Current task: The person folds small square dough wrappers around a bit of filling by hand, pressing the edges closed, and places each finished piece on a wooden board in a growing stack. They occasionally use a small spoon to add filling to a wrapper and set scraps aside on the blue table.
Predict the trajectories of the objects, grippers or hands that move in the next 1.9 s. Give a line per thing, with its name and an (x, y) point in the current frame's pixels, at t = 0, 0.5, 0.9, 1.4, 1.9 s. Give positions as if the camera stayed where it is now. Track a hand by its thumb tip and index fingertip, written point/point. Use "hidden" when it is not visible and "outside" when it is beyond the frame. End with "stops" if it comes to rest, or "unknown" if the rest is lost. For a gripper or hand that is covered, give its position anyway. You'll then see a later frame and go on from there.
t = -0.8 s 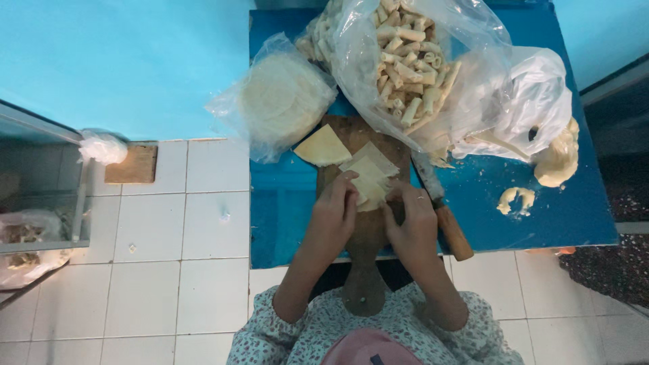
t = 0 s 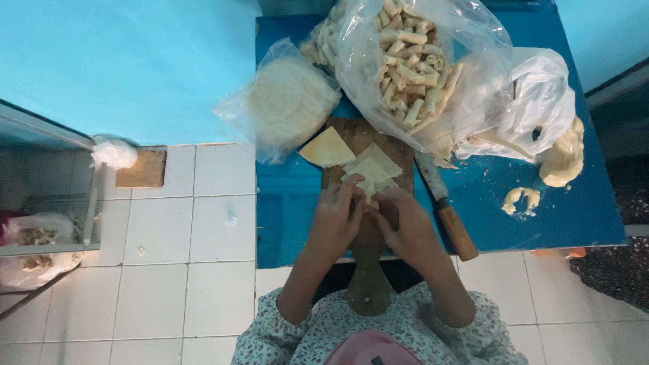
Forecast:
right hand: (377, 217)/(385, 196) (373, 205)/(381, 188) (376, 205)/(379, 179) (376, 202)/(374, 180) (379, 197)/(378, 173)

